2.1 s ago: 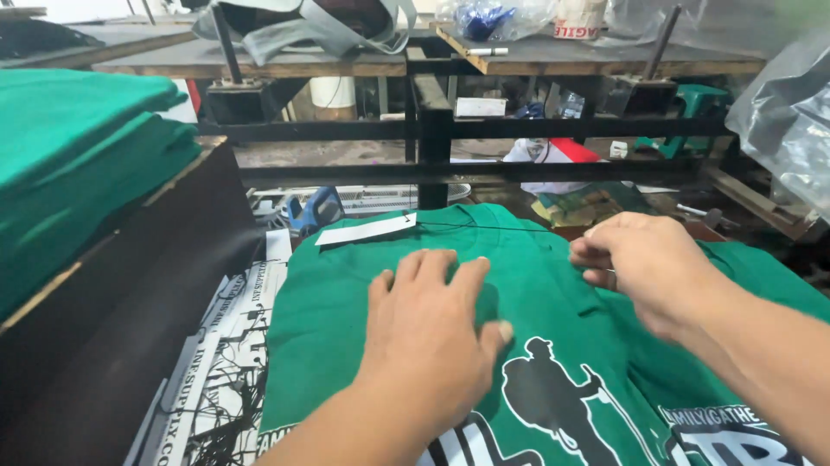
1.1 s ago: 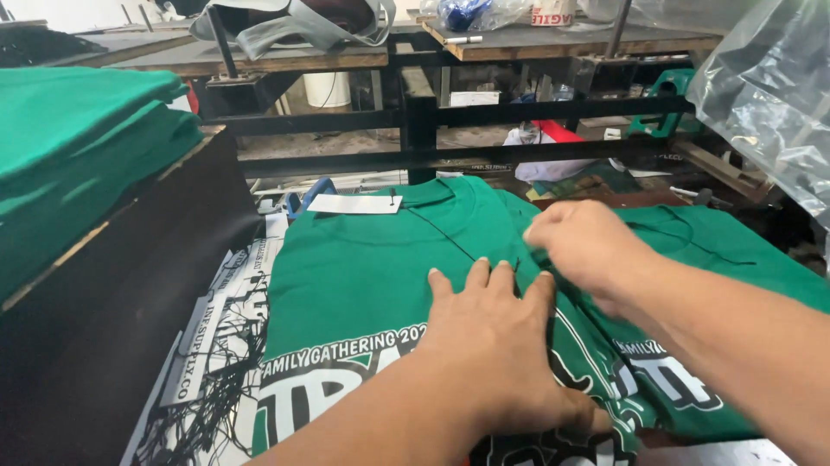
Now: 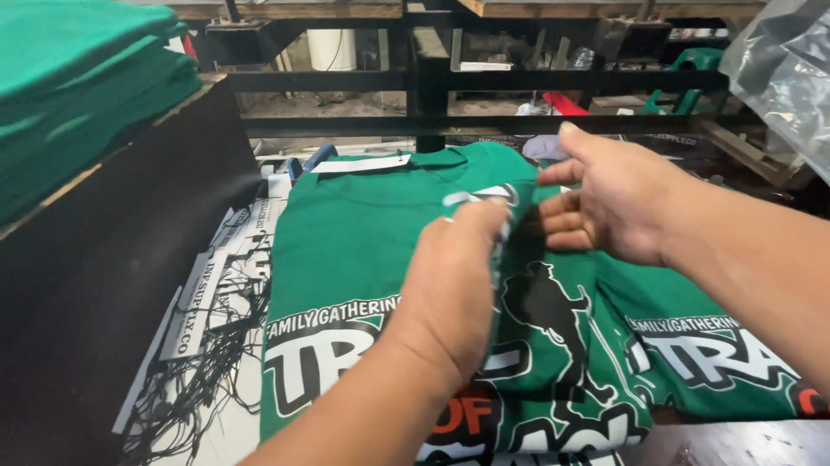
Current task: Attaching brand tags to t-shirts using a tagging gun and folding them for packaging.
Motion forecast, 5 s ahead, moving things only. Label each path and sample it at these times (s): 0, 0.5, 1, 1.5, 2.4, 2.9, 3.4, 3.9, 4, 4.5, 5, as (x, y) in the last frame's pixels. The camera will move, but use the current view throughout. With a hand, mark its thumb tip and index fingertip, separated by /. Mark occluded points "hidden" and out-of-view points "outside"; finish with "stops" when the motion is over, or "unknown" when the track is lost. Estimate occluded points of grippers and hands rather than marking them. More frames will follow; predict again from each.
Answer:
green printed t-shirt with tag attached: (421, 285) (421, 287) (552, 257) (698, 271) (777, 284) (765, 283) (715, 264) (585, 213) stops
left hand: (492, 210)/(474, 249) (515, 221)/(499, 280) (715, 228)/(711, 282) outside/(808, 248) outside/(827, 272) outside/(766, 269) (553, 228)/(508, 215) (453, 236)/(414, 199) (428, 238)/(390, 203) (275, 224)/(235, 227) (278, 178)/(263, 200)
right hand: (564, 128)/(532, 181) (477, 166)/(461, 127) (585, 151)/(573, 104) (682, 214)/(666, 203) (743, 202)/(725, 161) (719, 217)/(720, 171) (676, 220)/(692, 202) (571, 196)/(573, 148) (511, 194)/(508, 152) (387, 209)/(390, 190) (387, 209)/(391, 184)

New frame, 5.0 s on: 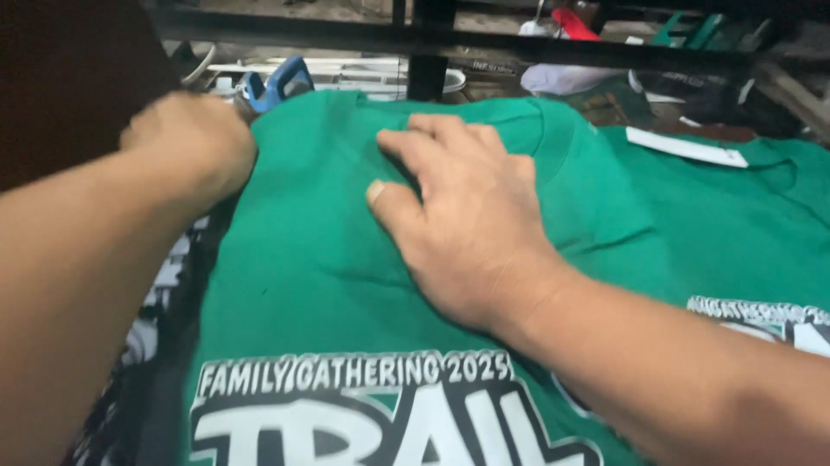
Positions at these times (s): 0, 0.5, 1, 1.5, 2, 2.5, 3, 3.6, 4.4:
white hang tag with black string: hidden (226, 82) (221, 39) (353, 7) (351, 128) (355, 121) (363, 122) (373, 108) (362, 120)
left hand: (214, 111)/(196, 140) (208, 122)/(210, 90) (221, 138)/(203, 67) (204, 141)/(233, 147) (297, 198)/(304, 207) (345, 161)/(345, 136) (402, 195)/(403, 168) (400, 160)/(398, 127) (367, 147)/(367, 153)
right hand: (378, 184)/(383, 138) (377, 184)/(380, 139) (176, 90)/(188, 103) (323, 42)/(354, 58) (403, 57)/(405, 83) (353, 179)/(338, 181) (485, 155)/(474, 149) (475, 155)/(431, 137) (436, 153)/(416, 134)

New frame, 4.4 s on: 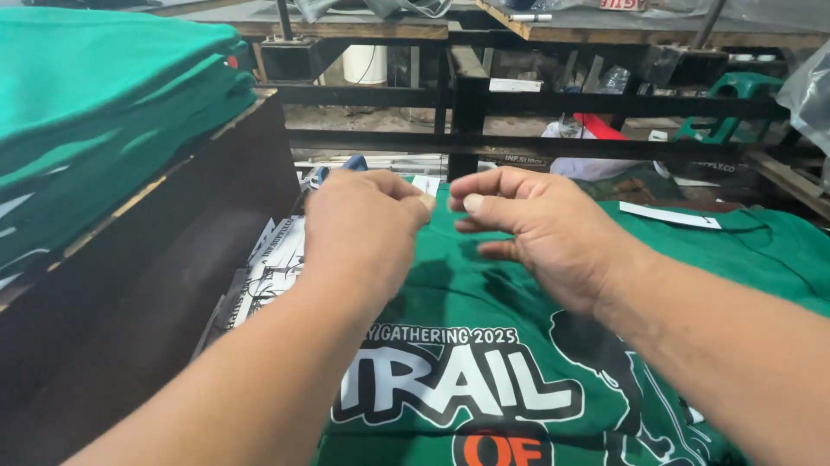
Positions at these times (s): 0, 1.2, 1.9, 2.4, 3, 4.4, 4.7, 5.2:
white hang tag with black string: (423, 189) (375, 222) (384, 203) (387, 210) (393, 212) hidden hidden (373, 229)
left hand: (425, 203)/(424, 207) (461, 184)/(465, 190) (448, 183)/(459, 189) (457, 196)/(458, 201) (458, 197)/(453, 205) (476, 208)/(475, 220) (464, 210)/(468, 214) (444, 203)/(455, 207)
right hand: (463, 205)/(453, 196) (498, 180)/(500, 179) (480, 189)/(477, 184) (483, 219)/(468, 192) (464, 204)/(457, 202) (481, 209)/(477, 216) (480, 216)/(475, 217) (503, 224)/(492, 217)

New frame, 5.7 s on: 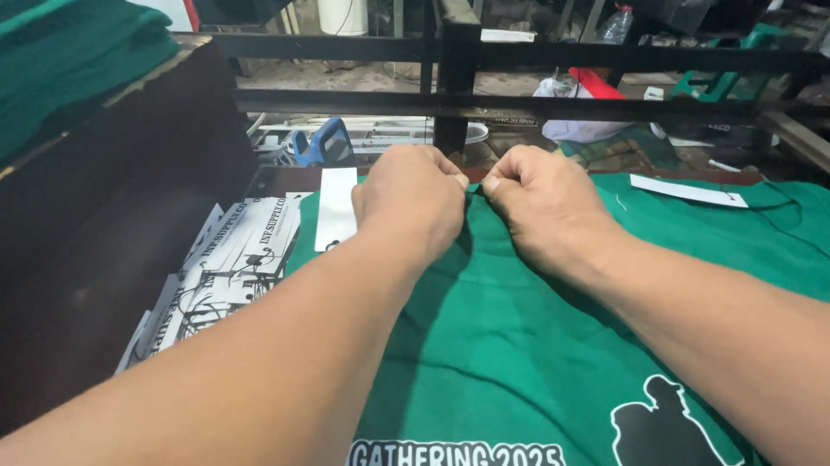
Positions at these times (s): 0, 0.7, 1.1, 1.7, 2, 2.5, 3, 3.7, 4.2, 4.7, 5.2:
right hand: (491, 185)/(489, 195) (493, 182)/(491, 192) (497, 180)/(493, 194) (493, 195)/(491, 205) (502, 202)/(493, 212) (499, 193)/(495, 201) (501, 189)/(495, 193) (498, 189)/(492, 193) (498, 189)/(492, 191) (498, 189)/(491, 192) (497, 191)/(490, 198)

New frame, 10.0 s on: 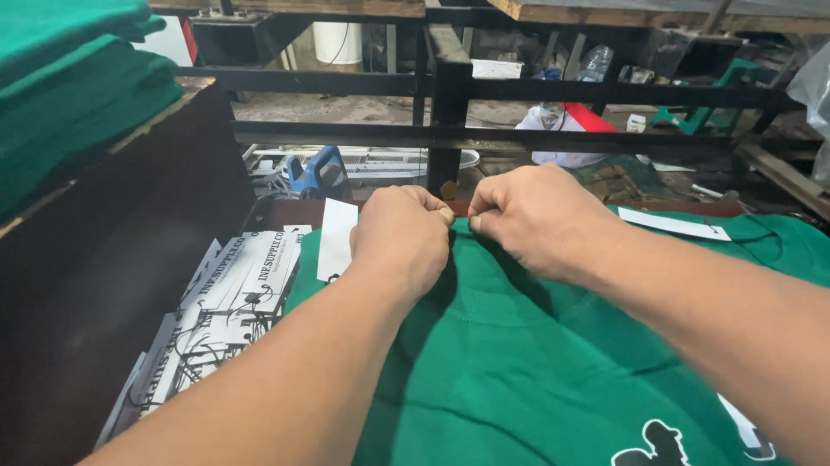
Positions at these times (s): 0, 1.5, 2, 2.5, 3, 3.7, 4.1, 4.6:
left hand: (436, 211)/(447, 223) (456, 220)/(461, 215) (446, 230)/(455, 221) (453, 230)/(457, 230) (445, 221)/(460, 225) stops

